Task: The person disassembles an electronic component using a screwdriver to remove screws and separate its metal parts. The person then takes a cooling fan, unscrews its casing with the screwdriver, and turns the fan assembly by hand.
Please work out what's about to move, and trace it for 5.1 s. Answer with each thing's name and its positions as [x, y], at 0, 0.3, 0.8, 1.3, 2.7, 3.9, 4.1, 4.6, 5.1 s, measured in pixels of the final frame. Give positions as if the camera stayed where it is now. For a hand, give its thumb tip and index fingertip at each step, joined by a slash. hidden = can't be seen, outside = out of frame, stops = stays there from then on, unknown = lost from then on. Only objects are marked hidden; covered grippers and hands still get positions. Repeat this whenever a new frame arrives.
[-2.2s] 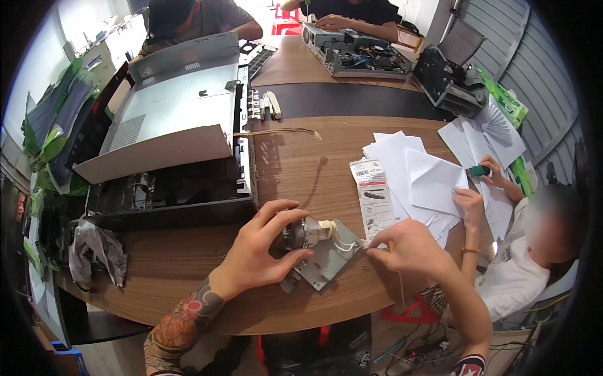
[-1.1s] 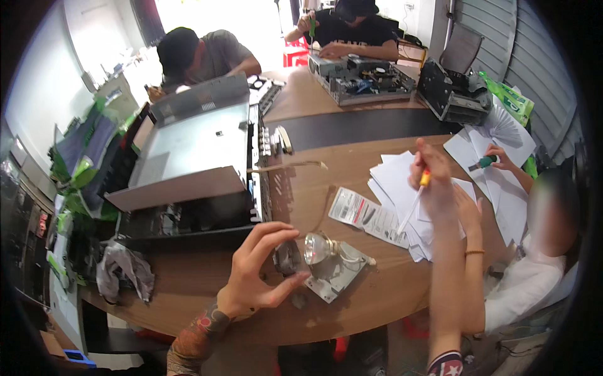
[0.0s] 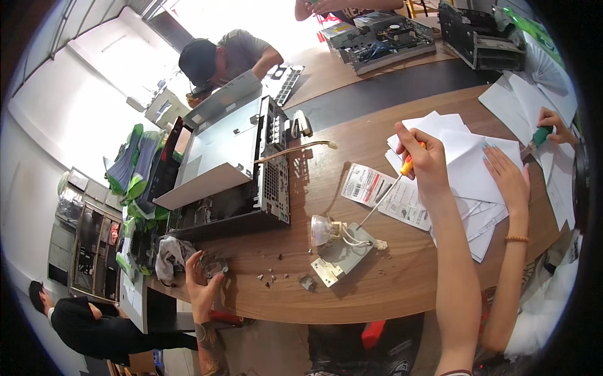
yellow-handled screwdriver: [399, 175] [400, 177] [405, 175] [407, 172] [388, 182] [360, 180] [377, 174] [371, 188] [382, 182]
gray metal lens housing: [213, 268] [216, 274] [217, 276] [216, 274] [219, 283] [305, 231] [306, 232] [307, 234] [311, 235]
left hand: [223, 275]/[200, 251] [229, 284]/[204, 257] [221, 278]/[208, 260] [214, 277]/[203, 262] [224, 287]/[209, 281] [310, 243]/[293, 216] [311, 245]/[295, 218] [312, 247]/[297, 219] [314, 249]/[300, 222]
right hand: [399, 126]/[401, 153] [398, 125]/[400, 154] [404, 124]/[406, 151] [409, 122]/[411, 148] [381, 144]/[387, 163] [366, 157]/[370, 170] [388, 142]/[388, 158] [372, 159]/[379, 171] [384, 147]/[388, 167]

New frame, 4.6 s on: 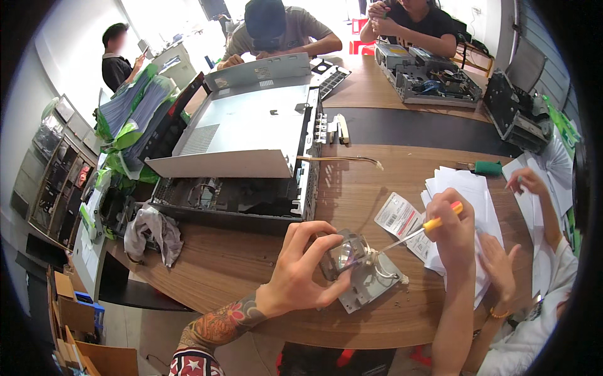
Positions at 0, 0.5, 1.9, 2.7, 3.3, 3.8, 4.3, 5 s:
yellow-handled screwdriver: [425, 227] [437, 225] [425, 212] [407, 222] [400, 224] [394, 226] [408, 220] [378, 229]
right hand: [439, 202]/[433, 213] [451, 196]/[444, 213] [444, 187]/[437, 194] [425, 200]/[416, 206] [414, 202]/[408, 208] [407, 205]/[402, 211] [424, 198]/[413, 205] [381, 209]/[379, 220]

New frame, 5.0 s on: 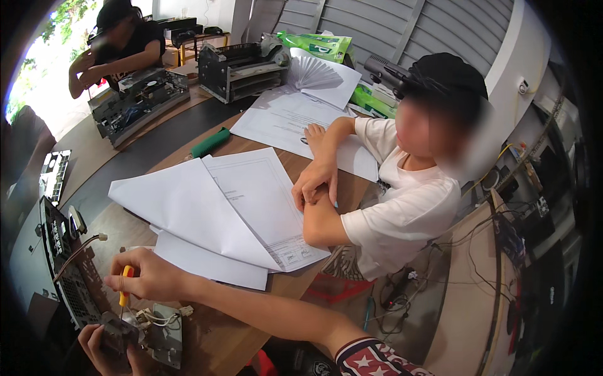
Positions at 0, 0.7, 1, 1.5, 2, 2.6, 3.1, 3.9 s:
yellow-handled screwdriver: [124, 295] [129, 305] [125, 310] [133, 301] [194, 217] [183, 375] [182, 324] [133, 278]
gray metal lens housing: [117, 334] [116, 333] [114, 332] [129, 339] [118, 337] [111, 330] [101, 330] [94, 326]
small metal bracket: hidden [154, 375] [154, 375] hidden hidden outside [140, 364] [110, 304]
left hand: [134, 341]/[107, 330] [131, 347]/[98, 326] [129, 346]/[97, 327] [143, 351]/[110, 329] [132, 347]/[98, 327] [133, 338]/[96, 325] [122, 338]/[85, 327] [114, 334]/[78, 321]
right hand: [108, 281]/[122, 286] [112, 282]/[123, 286] [114, 298]/[123, 293] [120, 300]/[138, 301] [177, 160]/[182, 191] outside/[167, 373] [174, 362]/[167, 358] [126, 300]/[120, 286]

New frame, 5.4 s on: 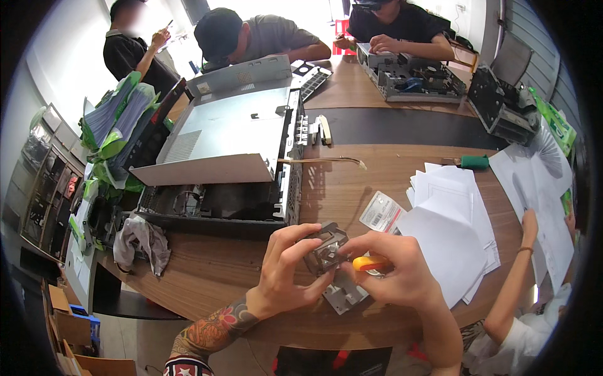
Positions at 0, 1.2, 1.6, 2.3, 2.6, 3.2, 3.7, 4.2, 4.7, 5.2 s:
yellow-handled screwdriver: [371, 264] [353, 283] [368, 267] [399, 240] [406, 234] [396, 241] [375, 265] [373, 258] stops
gray metal lens housing: [325, 249] [326, 250] [327, 254] [336, 266] [326, 254] [323, 258] [324, 265] [324, 267] stops
small metal bracket: [337, 257] hidden [341, 277] [368, 247] [374, 239] [363, 244] [342, 264] [338, 264] [332, 267] [329, 267]
left hand: [330, 268]/[319, 238] [328, 271]/[319, 252] [333, 274]/[313, 246] [331, 286]/[327, 244] [311, 259]/[323, 214] [299, 260]/[338, 231] [303, 265]/[336, 234] [305, 266]/[337, 244] [305, 271]/[332, 238] [306, 274]/[332, 248]
right hand: [345, 270]/[346, 249] [340, 291]/[347, 279] [350, 276]/[359, 263] [375, 254]/[382, 244] [385, 247]/[391, 239] [375, 251]/[381, 246] [352, 278]/[357, 265] [351, 270]/[357, 258] [347, 271]/[347, 260] [346, 269]/[345, 256]

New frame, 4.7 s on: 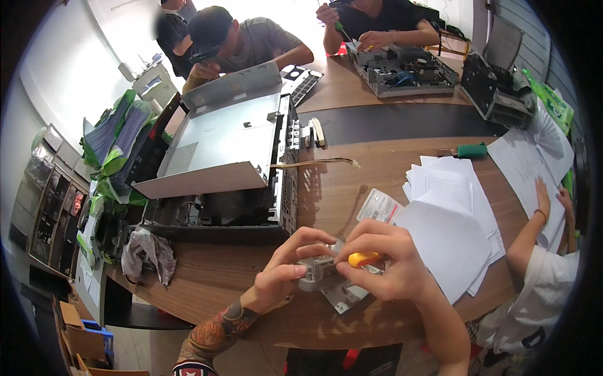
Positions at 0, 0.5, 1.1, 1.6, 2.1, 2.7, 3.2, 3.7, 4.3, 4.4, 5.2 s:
yellow-handled screwdriver: [365, 258] [366, 255] [345, 251] [326, 261] [316, 266] [343, 272] [350, 273] [349, 272] [353, 273] stops
gray metal lens housing: [318, 271] [318, 271] [298, 266] [289, 265] [285, 268] [305, 268] [315, 265] [310, 261] stops
left hand: [301, 272]/[329, 239] [303, 275]/[329, 248] [287, 276]/[291, 233] [295, 270]/[292, 239] [299, 287]/[292, 247] [326, 282]/[318, 245] [326, 288]/[315, 242] [312, 282]/[312, 243] [307, 279]/[307, 239] [307, 279]/[307, 239] [307, 281]/[310, 243]
right hand: [343, 270]/[342, 259] [342, 269]/[339, 255] [324, 276]/[327, 254] [314, 274]/[320, 258] [310, 281]/[308, 256] [333, 272]/[335, 256] [344, 266]/[338, 244] [341, 267]/[337, 243] [331, 280]/[332, 242] [330, 279]/[332, 242] [330, 283]/[329, 248]

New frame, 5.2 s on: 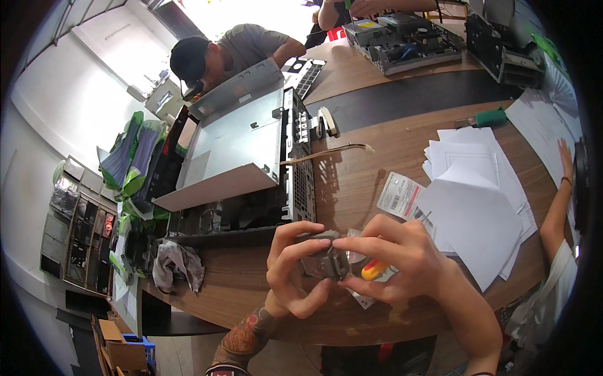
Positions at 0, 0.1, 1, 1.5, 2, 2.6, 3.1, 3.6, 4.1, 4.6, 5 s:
yellow-handled screwdriver: [374, 269] [374, 269] [383, 263] [380, 260] [380, 258] [380, 258] [410, 223] [453, 161] [420, 184] [407, 176] [483, 240]
gray metal lens housing: [323, 257] [323, 256] [326, 258] [327, 258] [327, 258] [338, 264] [339, 261] [337, 265] [350, 263] [354, 262] [349, 287]
small metal bracket: [337, 261] [337, 261] [335, 260] [335, 261] [337, 260] [344, 262] [336, 263] [327, 265] [340, 266] [344, 264] [334, 286]
left hand: [327, 279]/[324, 240] [328, 278]/[324, 240] [335, 279]/[324, 240] [340, 278]/[327, 241] [341, 278]/[328, 240] [337, 278]/[333, 252] [329, 279]/[339, 254] [323, 285]/[321, 256] [340, 284]/[345, 264] [350, 282]/[348, 267] [343, 302]/[341, 302]
right hand: [349, 280]/[343, 244] [349, 279]/[343, 243] [349, 281]/[344, 240] [351, 282]/[343, 240] [353, 279]/[343, 241] [355, 274]/[341, 235] [387, 234]/[378, 205] [449, 157]/[427, 153] [401, 189]/[401, 185] [399, 197]/[414, 195] [443, 241]/[446, 245]

